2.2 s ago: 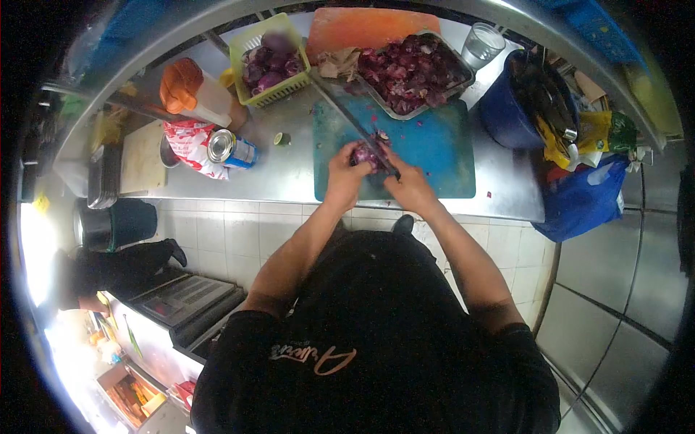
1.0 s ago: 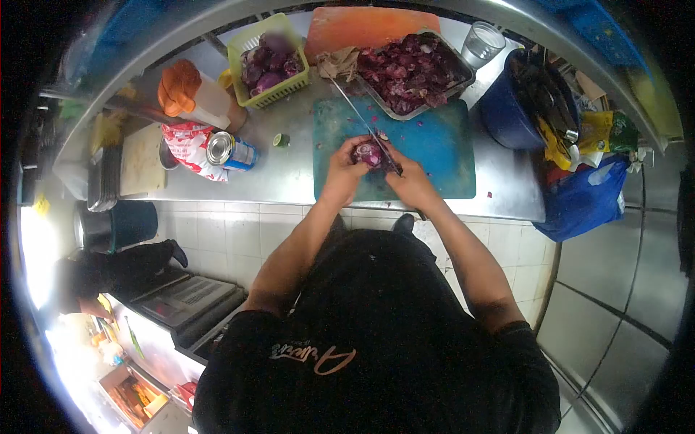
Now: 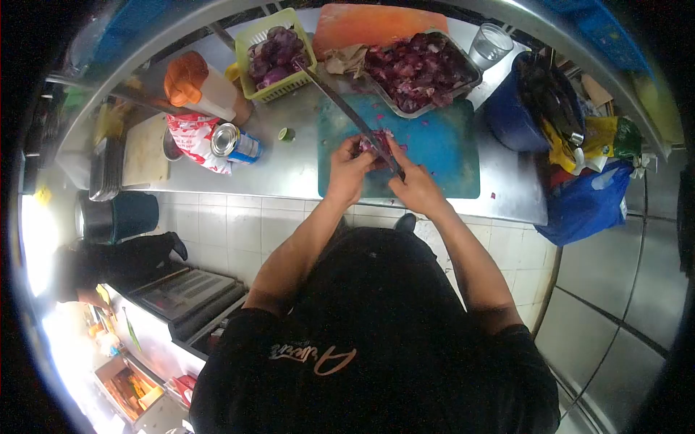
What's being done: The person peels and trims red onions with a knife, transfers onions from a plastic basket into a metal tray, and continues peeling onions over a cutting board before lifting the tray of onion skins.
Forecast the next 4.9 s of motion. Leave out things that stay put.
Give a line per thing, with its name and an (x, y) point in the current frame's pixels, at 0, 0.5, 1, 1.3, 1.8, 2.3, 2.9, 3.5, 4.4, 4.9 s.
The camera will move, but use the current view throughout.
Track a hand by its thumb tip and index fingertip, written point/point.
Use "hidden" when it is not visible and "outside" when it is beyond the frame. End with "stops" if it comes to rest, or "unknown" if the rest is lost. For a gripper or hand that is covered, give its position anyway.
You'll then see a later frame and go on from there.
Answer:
large kitchen knife: (358, 124) (359, 120) (395, 127) (392, 129) (394, 135) (401, 137) (401, 142) (448, 95) (439, 100) (417, 90)
red onion: (372, 145) (375, 146) (374, 145) (376, 147) (373, 146) (359, 152) (401, 60) hidden hidden hidden
left hand: (374, 151)/(372, 138) (375, 153)/(373, 137) (366, 144)/(372, 132) (369, 148)/(376, 133) (378, 156)/(371, 136) (354, 156)/(357, 134) (421, 73)/(409, 49) (270, 22)/(256, 20) (279, 23)/(268, 18) (295, 26)/(283, 20)
right hand: (393, 179)/(392, 136) (401, 179)/(399, 138) (406, 174)/(405, 145) (402, 174)/(399, 146) (400, 179)/(396, 147) (411, 170)/(410, 146) (419, 175)/(423, 155) (448, 109)/(450, 98) (428, 91)/(431, 83) (415, 96)/(417, 96)

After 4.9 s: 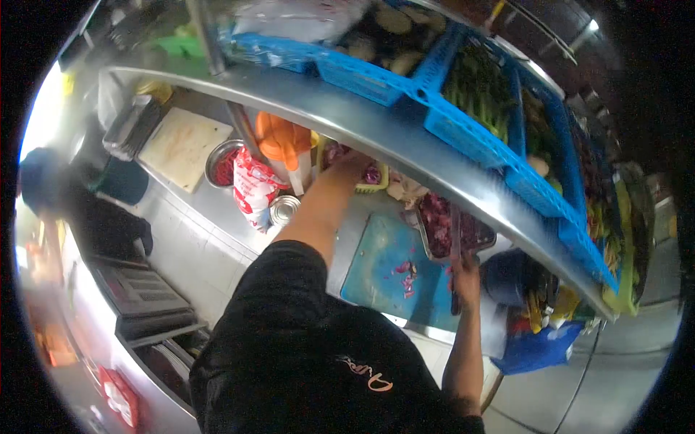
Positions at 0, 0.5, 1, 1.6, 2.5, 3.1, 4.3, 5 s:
large kitchen knife: (456, 250) (457, 261) (460, 265) (454, 271) (403, 274) (408, 272) (405, 283) (419, 273)
left hand: (388, 141)/(380, 127) (370, 123)/(363, 110) (371, 118)/(365, 103) (363, 158)/(361, 142) (372, 142)/(370, 123) (371, 143)/(371, 123) (374, 185)/(372, 163) (358, 128)/(349, 115)
right hand: (454, 255)/(453, 252) (452, 275)/(455, 266) (455, 281)/(455, 275) (448, 289)/(452, 279) (420, 309)/(429, 300) (425, 310)/(433, 301) (416, 304)/(418, 297) (429, 306)/(432, 301)

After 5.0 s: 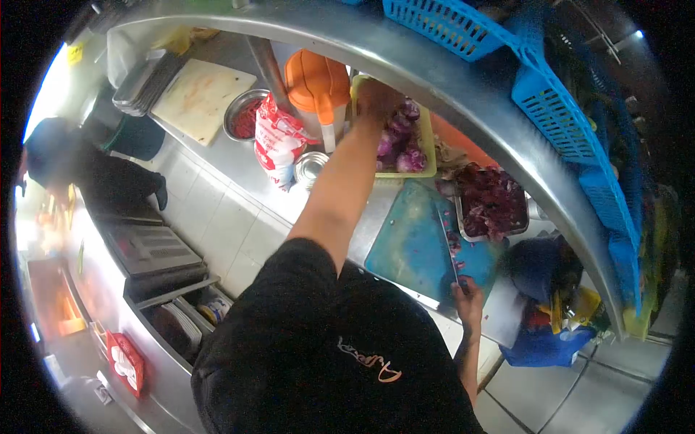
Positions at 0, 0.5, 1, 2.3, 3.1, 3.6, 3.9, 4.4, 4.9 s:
large kitchen knife: (448, 250) (440, 251) (437, 256) (453, 266) stops
yellow-green plastic basket: (395, 130) (395, 142) stops
rectangular metal tray: (146, 81) (146, 81) (146, 81) (146, 81) (146, 81) (142, 77) (138, 60) (186, 74) (221, 187)
left hand: (401, 86)/(392, 70) (401, 89)/(394, 69) (410, 133)/(397, 100) (187, 260)/(183, 238) (111, 110)/(105, 107) (111, 86)/(109, 84) (106, 78)/(107, 66) (141, 89)/(152, 77) (146, 157)/(161, 131)
right hand: (454, 286)/(458, 281) (449, 296)/(452, 292) (453, 294)/(461, 284) (246, 266)/(253, 253) (163, 165)/(173, 160) (156, 150)/(167, 146) (150, 150)/(159, 145) (165, 169)/(176, 165) (252, 270)/(277, 256)

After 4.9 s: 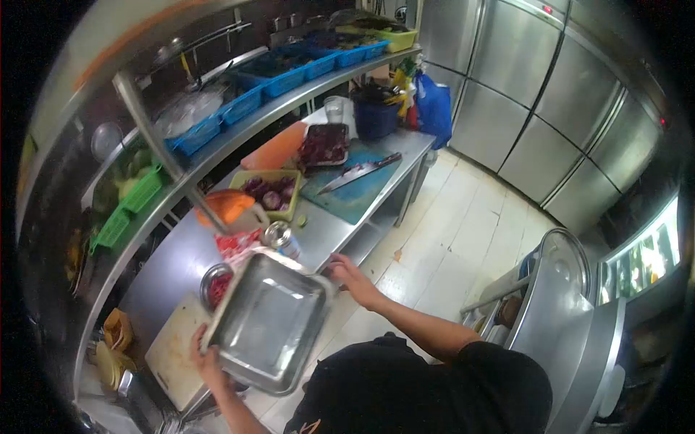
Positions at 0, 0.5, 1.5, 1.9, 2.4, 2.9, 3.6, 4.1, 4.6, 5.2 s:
rectangular metal tray: (269, 320) (345, 232) (457, 148) (438, 117) (426, 113) (442, 109) (407, 86) (388, 70) (406, 71) (468, 167)
beige cloth towel: hidden hidden hidden hidden (354, 60) (348, 66) (396, 38) (397, 40) (394, 40) hidden
left hand: (217, 350)/(202, 326) (324, 255)/(325, 251) (435, 140)/(434, 138) (414, 115)/(419, 114) (432, 103)/(415, 101) (459, 98)/(448, 102) (425, 77)/(419, 80) (414, 62)/(404, 60) (432, 64)/(421, 65) (504, 161)/(498, 168)
right hand: (335, 273)/(329, 261) (496, 189)/(496, 176) (509, 126)/(494, 124) (470, 73)/(465, 73) (389, 67)/(383, 69) (358, 78)/(351, 75) (398, 37)/(386, 31) (406, 64)/(396, 53) (401, 54)/(393, 45) (456, 91)/(446, 90)

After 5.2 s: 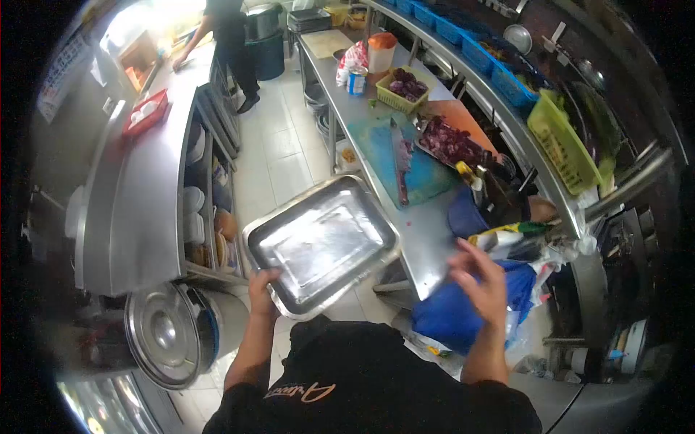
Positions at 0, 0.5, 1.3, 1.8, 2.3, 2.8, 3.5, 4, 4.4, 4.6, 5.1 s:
yellow-green plastic basket: (404, 90) (404, 90) (404, 90) (404, 90) (404, 90) (412, 87) (421, 92) (410, 86) (415, 76) (414, 73) (424, 82)
rectangular metal tray: (321, 244) (294, 166) (335, 117) (348, 125) (346, 118) (350, 110) (396, 83) (399, 92) stops
left hand: (272, 272)/(275, 261) (258, 177)/(258, 172) (306, 110)/(308, 112) (318, 117)/(318, 118) (319, 103)/(322, 110) (325, 98)/(324, 105) (373, 90)/(376, 91) (385, 78)/(388, 77) (392, 80)/(392, 75) (393, 84)/(392, 76) (383, 94)/(389, 87)
right hand: (458, 276)/(462, 241) (370, 174)/(382, 154) (371, 93)/(376, 86) (444, 11)/(453, 1) (399, 92)/(401, 107) (413, 100)/(415, 106) (445, 93)/(450, 98) (434, 81)/(440, 88) (426, 61)/(442, 64) (421, 56)/(437, 63) (430, 62)/(444, 63)

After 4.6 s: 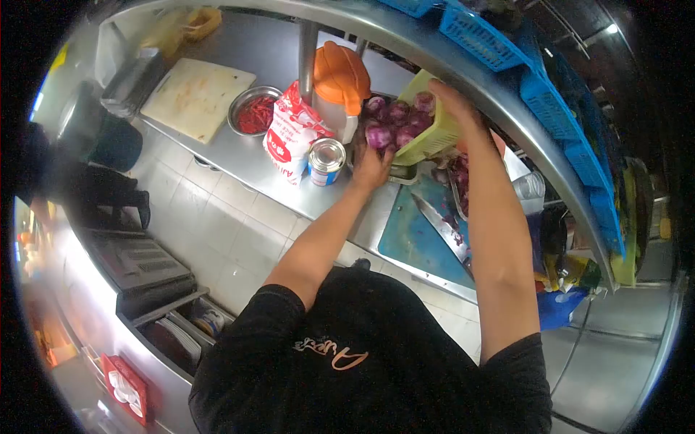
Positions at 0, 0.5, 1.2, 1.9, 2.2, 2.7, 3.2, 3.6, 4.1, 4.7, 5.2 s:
yellow-green plastic basket: (425, 119) (437, 123) (450, 131) (471, 157) (479, 167) (478, 156) (470, 141) (467, 137) (495, 172) (542, 291) (567, 379)
left hand: (392, 147)/(375, 125) (385, 169)/(381, 148) (376, 158)/(375, 138) (392, 174)/(393, 139) (397, 181)/(400, 146) (394, 175)/(394, 152) (393, 160)/(387, 135) (399, 163)/(397, 133) (410, 134)/(413, 118) (432, 139)/(433, 124) (469, 186)/(469, 157)
right hand: (429, 84)/(441, 78) (433, 80)/(445, 69) (464, 107)/(478, 97) (498, 139)/(512, 132) (511, 159)/(523, 155) (499, 145)/(520, 142) (462, 135)/(480, 116) (477, 138)/(488, 124) (531, 189)/(546, 184) (555, 304)/(558, 276) (545, 409)/(550, 403)

